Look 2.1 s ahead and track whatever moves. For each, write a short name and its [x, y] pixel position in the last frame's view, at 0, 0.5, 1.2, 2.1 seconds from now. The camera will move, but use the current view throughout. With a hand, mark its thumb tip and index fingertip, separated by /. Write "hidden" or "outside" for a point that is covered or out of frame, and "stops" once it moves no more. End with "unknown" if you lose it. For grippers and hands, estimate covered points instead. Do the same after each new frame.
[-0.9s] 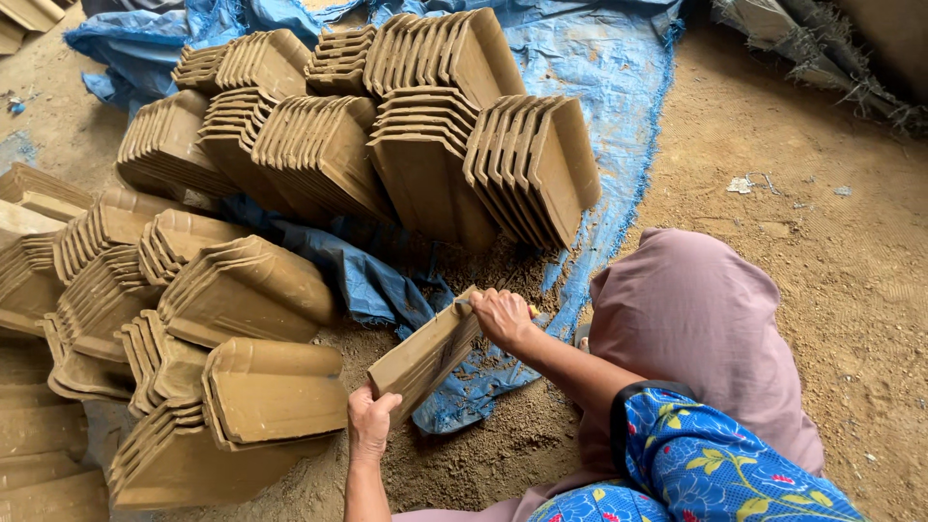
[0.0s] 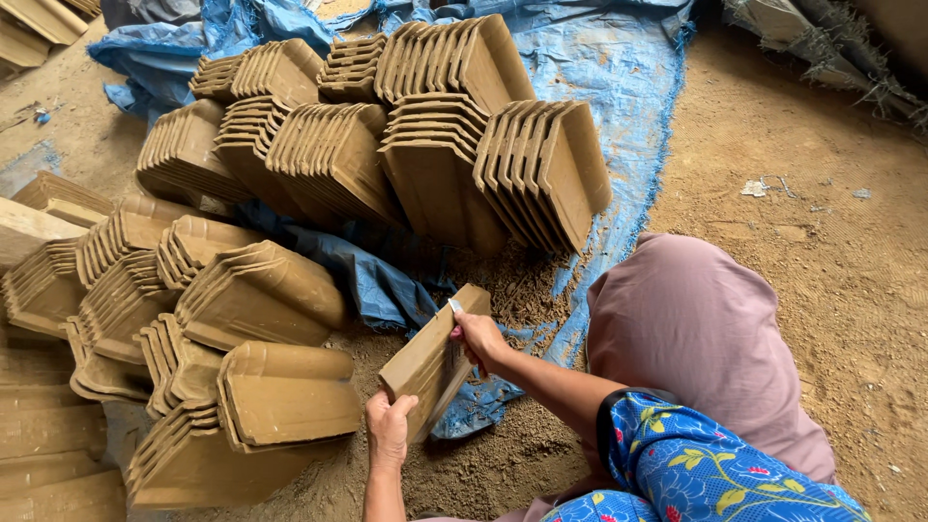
tan clay roof tile: [432, 362] [436, 353] [415, 382] [408, 392]
small trimming knife: [458, 313] [408, 359] hidden [486, 341]
left hand: [415, 398]/[417, 384] [411, 394]/[415, 384] [352, 396]/[359, 423] [331, 415]/[330, 440]
right hand: [458, 313]/[457, 337] [406, 364]/[412, 390] [476, 319]/[477, 324] [491, 342]/[495, 353]

